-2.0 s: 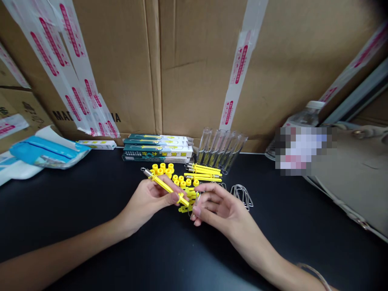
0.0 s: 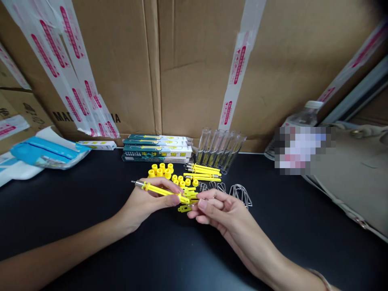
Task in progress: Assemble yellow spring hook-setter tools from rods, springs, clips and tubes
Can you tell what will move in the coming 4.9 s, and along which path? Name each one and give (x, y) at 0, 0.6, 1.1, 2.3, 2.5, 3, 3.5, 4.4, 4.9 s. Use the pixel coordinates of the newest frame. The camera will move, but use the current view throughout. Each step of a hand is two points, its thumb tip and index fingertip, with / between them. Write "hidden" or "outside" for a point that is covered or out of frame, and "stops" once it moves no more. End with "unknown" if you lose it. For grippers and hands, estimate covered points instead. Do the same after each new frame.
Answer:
yellow rod with metal spring and collar: (161, 192) (173, 236) (173, 236) (179, 199) (182, 197) (179, 202) (179, 197) (183, 209) (180, 206)
metal wire hook: (199, 202) (204, 185) (191, 231) (210, 193) (214, 190) (208, 197) (206, 198) (200, 206) (199, 203)
left hand: (183, 199)/(179, 194) (186, 200)/(191, 190) (183, 188)/(185, 188) (184, 200)/(190, 192) (183, 205)/(195, 188) (186, 203)/(187, 202) (174, 200)/(184, 204) (184, 209)/(187, 213) (183, 206)/(188, 207)
right hand: (197, 200)/(196, 201) (210, 179)/(210, 187) (197, 253)/(173, 246) (200, 194)/(202, 197) (205, 191)/(206, 193) (200, 198)/(200, 198) (207, 198)/(208, 206) (199, 205)/(201, 209) (198, 203)/(202, 209)

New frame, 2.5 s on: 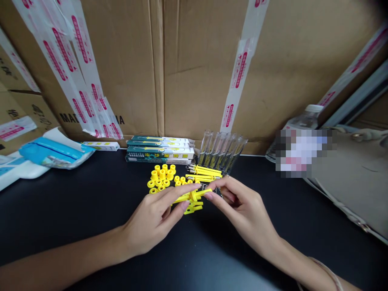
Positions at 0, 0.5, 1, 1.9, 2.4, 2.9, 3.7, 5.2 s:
yellow rod with metal spring and collar: (185, 197) (182, 202) (182, 197) (186, 210) (183, 206) (184, 203) (185, 208) (172, 206)
metal wire hook: (216, 191) (210, 198) (209, 199) (203, 207) (201, 204) (201, 198) (194, 211) (197, 214)
left hand: (186, 205)/(198, 189) (189, 204)/(189, 203) (177, 200)/(187, 204) (187, 209)/(190, 213) (185, 207)/(191, 207) (177, 204)/(197, 198) (183, 204)/(189, 209) (194, 220)/(186, 220)
right hand: (207, 192)/(208, 194) (203, 199)/(203, 199) (210, 198)/(211, 206) (201, 205)/(203, 210) (201, 203)/(204, 209) (209, 194)/(203, 196) (197, 202)/(193, 209) (199, 219)/(201, 216)

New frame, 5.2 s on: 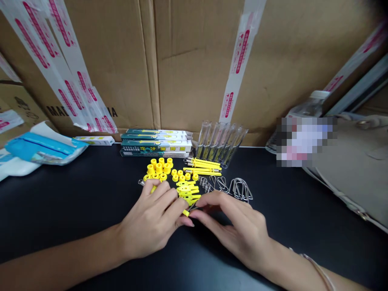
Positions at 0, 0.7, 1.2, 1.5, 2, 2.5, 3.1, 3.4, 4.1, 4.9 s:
yellow rod with metal spring and collar: (167, 200) (176, 205) (184, 208) (185, 211) (186, 205) (187, 203) (187, 200) (187, 201) (186, 200) (180, 219)
left hand: (190, 215)/(182, 214) (187, 208)/(183, 211) (188, 212)/(188, 215) (187, 211)/(182, 228) (183, 207)/(181, 228) (185, 205)/(182, 227) (188, 201)/(187, 222) (187, 204)/(188, 227) (187, 201)/(184, 224) (198, 218)/(185, 245)
right hand: (196, 213)/(197, 210) (195, 213)/(188, 208) (197, 213)/(196, 206) (197, 214)/(201, 219) (197, 212)/(206, 230) (197, 209)/(206, 233) (199, 206)/(205, 229) (198, 206)/(206, 230) (199, 200)/(199, 223) (192, 199)/(192, 210)

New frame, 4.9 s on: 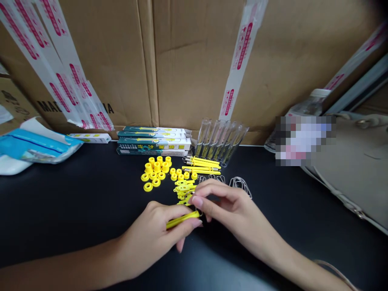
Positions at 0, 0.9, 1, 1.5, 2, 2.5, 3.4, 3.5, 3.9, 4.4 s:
yellow rod with metal spring and collar: (179, 220) (177, 218) (178, 219) (199, 168) (170, 187) (167, 183) (158, 176) (161, 178) (168, 185) (165, 203)
metal wire hook: (199, 212) hidden hidden hidden hidden (186, 211) hidden hidden hidden hidden
left hand: (197, 218)/(184, 246) (187, 216)/(181, 221) (187, 216)/(179, 221) (181, 229)/(195, 222) (180, 191)/(185, 196) (171, 176)/(178, 185) (164, 171)/(169, 186) (166, 175)/(172, 188) (170, 184)/(179, 183) (183, 196)/(186, 192)
right hand: (192, 200)/(192, 210) (186, 217)/(186, 209) (185, 217)/(190, 230) (212, 171)/(211, 190) (189, 201)/(182, 226) (182, 213)/(176, 229) (196, 201)/(189, 200) (204, 189)/(196, 185) (194, 187)/(186, 183) (191, 186)/(190, 188)

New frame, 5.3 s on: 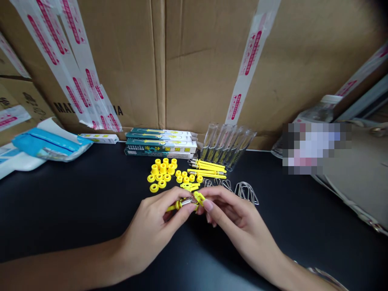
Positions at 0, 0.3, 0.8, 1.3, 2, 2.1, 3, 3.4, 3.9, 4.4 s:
flat yellow plastic clip: (199, 198) (202, 199) (207, 202) (208, 204) (213, 210) (213, 211) (211, 212) (214, 210) stops
left hand: (192, 204)/(196, 207) (193, 207)/(194, 202) (194, 211)/(197, 209) (196, 210)/(195, 208) (192, 211)/(193, 210) (192, 211)/(193, 210) (195, 211)/(196, 210) (193, 212)/(194, 210) (195, 212)/(197, 201) (189, 208)/(201, 200)
right hand: (203, 202)/(194, 199) (208, 200)/(198, 199) (206, 206)/(195, 207) (205, 206)/(195, 210) (206, 212)/(195, 208) (207, 212)/(195, 209) (205, 213)/(197, 213) (201, 214)/(198, 216) (203, 209)/(198, 212) (203, 209)/(196, 208)

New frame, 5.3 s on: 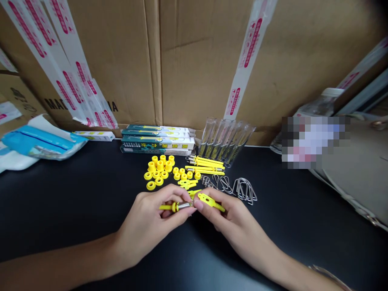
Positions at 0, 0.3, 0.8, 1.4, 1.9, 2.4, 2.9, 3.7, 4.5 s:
yellow rod with metal spring and collar: (168, 208) (167, 208) (164, 210) (163, 209) (166, 200) (167, 201) (158, 201) (160, 203) (157, 198)
metal wire hook: hidden hidden hidden hidden hidden (133, 204) (136, 187) (136, 190) (141, 184)
flat yellow plastic clip: (210, 201) (210, 201) (204, 195) (198, 204) (206, 207) (207, 203) (206, 207) (203, 210) (206, 212)
left hand: (191, 207)/(191, 205) (190, 209)/(191, 207) (183, 209)/(186, 207) (181, 206)/(184, 208) (184, 201)/(187, 195) (180, 200)/(184, 201) (178, 204)/(184, 219) (179, 208)/(189, 221) (179, 210)/(184, 224)
right hand: (194, 201)/(192, 213) (194, 201)/(192, 214) (205, 196)/(190, 195) (201, 209)/(195, 203) (203, 210)/(200, 209) (206, 207)/(202, 207) (204, 212)/(201, 210) (203, 214)/(193, 210) (207, 218)/(189, 198)

